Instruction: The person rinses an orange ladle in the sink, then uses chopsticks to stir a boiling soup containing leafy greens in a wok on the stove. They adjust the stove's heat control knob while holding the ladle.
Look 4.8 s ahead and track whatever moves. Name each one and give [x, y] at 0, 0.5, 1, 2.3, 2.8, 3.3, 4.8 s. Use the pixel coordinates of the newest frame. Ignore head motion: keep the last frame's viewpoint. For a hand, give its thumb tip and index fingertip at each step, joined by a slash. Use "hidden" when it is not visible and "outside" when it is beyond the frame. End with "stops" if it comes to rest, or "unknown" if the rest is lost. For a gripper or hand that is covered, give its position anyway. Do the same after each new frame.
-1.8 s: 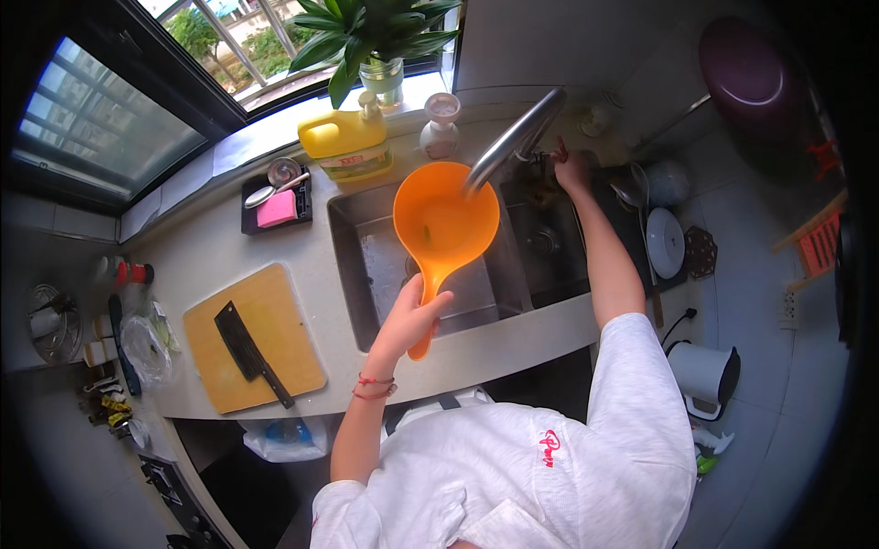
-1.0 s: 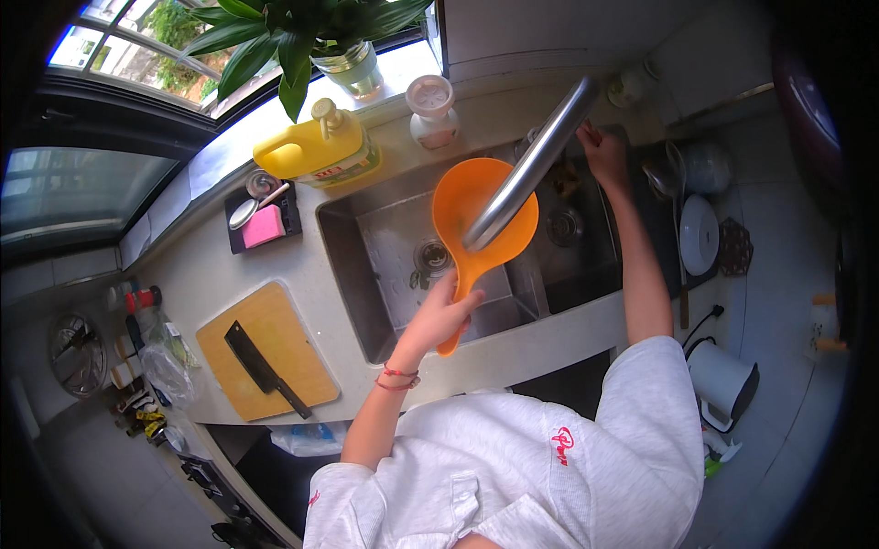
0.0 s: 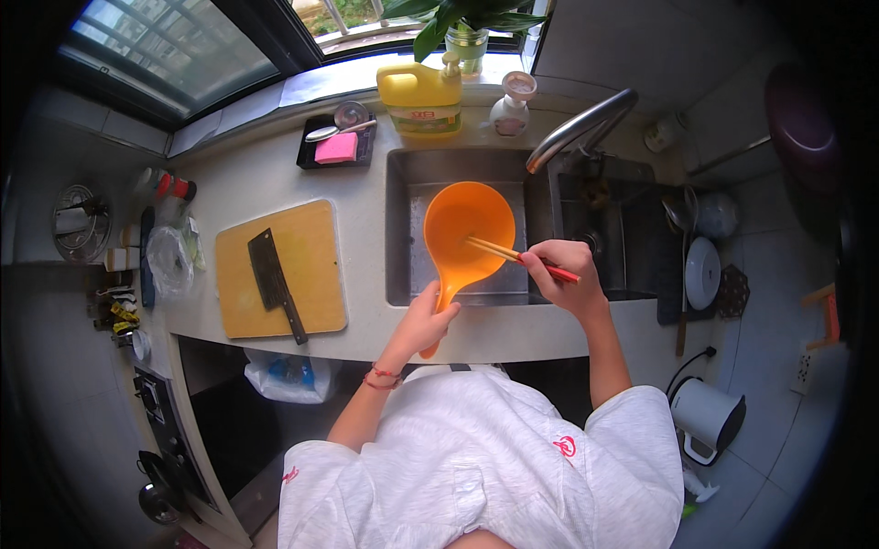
orange plastic ladle: [466, 242] [460, 271] [461, 281] [281, 469] [271, 538] outside [159, 504]
pair of red-handled wooden chopsticks: [522, 258] [502, 289] [531, 271] [290, 423] [245, 505] [211, 461] [220, 464]
small green vegetable piece: [471, 240] [460, 266] [462, 266] [278, 443] [260, 527] [206, 472] [199, 445]
left hand: [458, 303]/[452, 297] [447, 337]/[441, 320] [445, 347]/[438, 330] [318, 492]/[318, 484] [293, 543]/[296, 540] outside [173, 514]/[172, 511]
right hand: [524, 256]/[528, 260] [495, 299]/[506, 294] [557, 252]/[543, 267] [272, 402]/[288, 410] [220, 492]/[234, 494] [199, 448]/[207, 454] [223, 472]/[225, 473]

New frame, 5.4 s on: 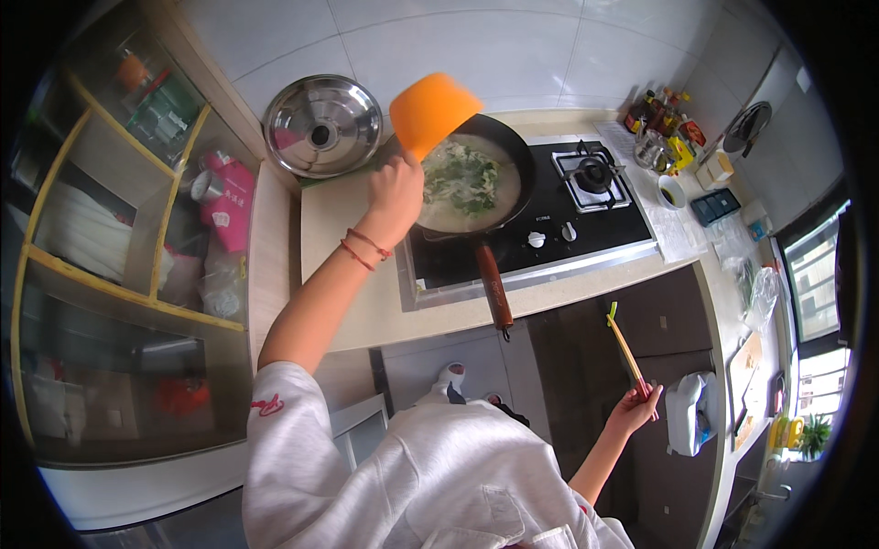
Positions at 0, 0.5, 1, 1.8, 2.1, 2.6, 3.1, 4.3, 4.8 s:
orange plastic ladle: [431, 118] [410, 152] [480, 302] [487, 367] [488, 372] [487, 379] [483, 373] [369, 276] [371, 279]
pair of red-handled wooden chopsticks: [632, 366] [635, 350] [599, 352] [637, 474] [636, 479] [636, 484] [636, 494] [584, 419] [583, 418]
small green vegetable piece: [611, 313] [609, 298] [538, 369] hidden hidden hidden hidden hidden hidden
left hand: [406, 178]/[402, 163] [402, 203]/[397, 212] [394, 383]/[409, 362] [360, 441]/[377, 418] [362, 448]/[382, 423] [357, 457]/[377, 428] [352, 467]/[359, 433] [370, 315]/[375, 316] [371, 318]/[378, 317]
right hand: [663, 386]/[649, 386] [670, 370]/[657, 377] [693, 307]/[665, 329] [739, 375]/[693, 412] [740, 381]/[695, 414] [744, 387]/[699, 419] [733, 391]/[688, 423] [600, 388]/[598, 405] [598, 388]/[598, 404]

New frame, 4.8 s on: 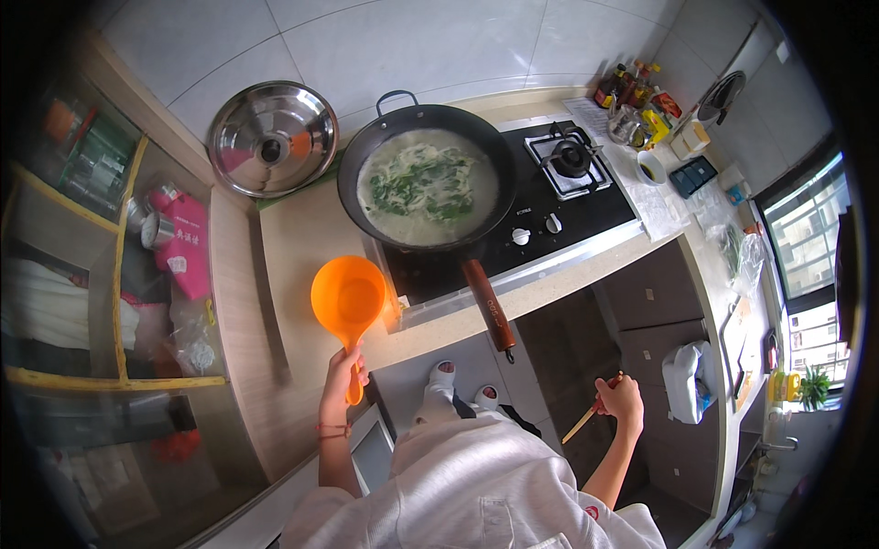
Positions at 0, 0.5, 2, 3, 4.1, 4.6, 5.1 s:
orange plastic ladle: [349, 305] [349, 305] [347, 283] [347, 283] [347, 283] [347, 283] [345, 297]
pair of red-handled wooden chopsticks: [591, 413] [590, 418] [609, 530] [696, 487] [709, 418] [662, 411] [666, 442]
left hand: [356, 346]/[363, 343] [353, 344]/[362, 345] [764, 446]/[764, 445] [704, 347]/[700, 346] [590, 505]/[589, 503] [508, 481]/[498, 471] [353, 363]/[314, 358]
right hand: [602, 381]/[604, 397] [601, 389]/[602, 406] [629, 525]/[616, 532] [704, 470]/[697, 480] [711, 389]/[699, 406] [691, 383]/[668, 391] [764, 461]/[713, 509]

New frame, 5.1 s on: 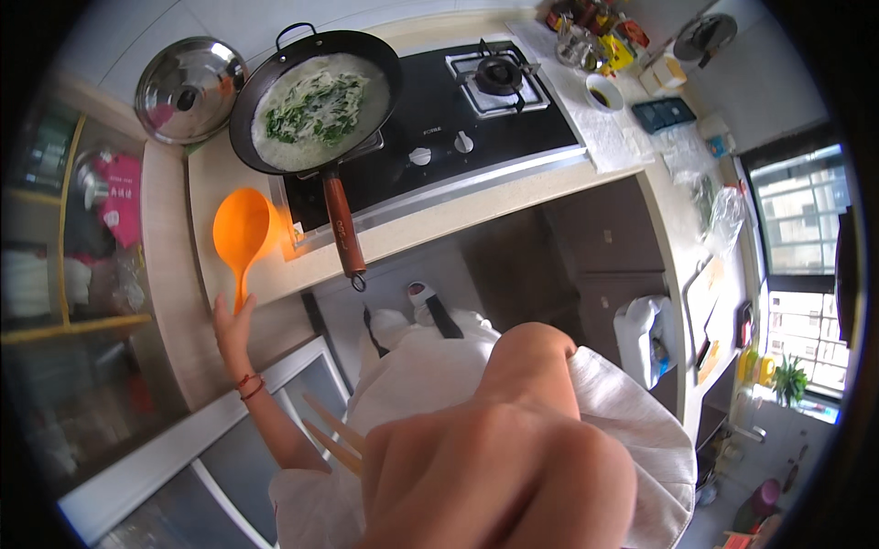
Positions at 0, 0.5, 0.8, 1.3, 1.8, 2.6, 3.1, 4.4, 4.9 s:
pair of red-handled wooden chopsticks: [352, 450] [120, 242] [78, 286] [182, 239] [328, 104] [274, 87] [286, 72] [333, 80] [327, 77]
left hand: [250, 297]/[221, 295] [256, 276]/[256, 279] [269, 272]/[266, 274] [273, 273]/[268, 270] [271, 276]/[267, 273] stops
right hand: outside [171, 507]/[156, 489] [129, 443]/[131, 432] [194, 284]/[201, 263] [321, 100]/[327, 103] [252, 64]/[282, 78] [280, 35]/[294, 57] [328, 40]/[345, 66] [327, 32]/[339, 59]

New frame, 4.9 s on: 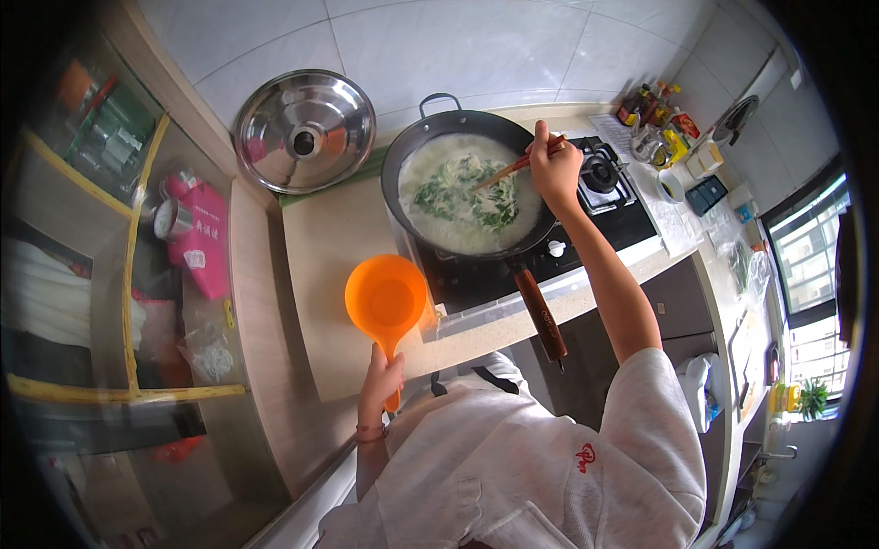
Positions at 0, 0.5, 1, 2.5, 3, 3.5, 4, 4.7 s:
pair of red-handled wooden chopsticks: [519, 165] [506, 173] [533, 142] [384, 290] [397, 293] stops
left hand: [403, 353]/[394, 345] [403, 352]/[393, 341] [403, 353]/[392, 339] [397, 353]/[386, 337] [394, 342]/[391, 345] [363, 456]/[403, 428] unknown
right hand: [538, 123]/[534, 150] [504, 145]/[510, 163] [552, 112]/[543, 136] [403, 322]/[391, 311] [443, 397]/[431, 390] [540, 402]/[526, 391] outside [613, 521]/[575, 521]

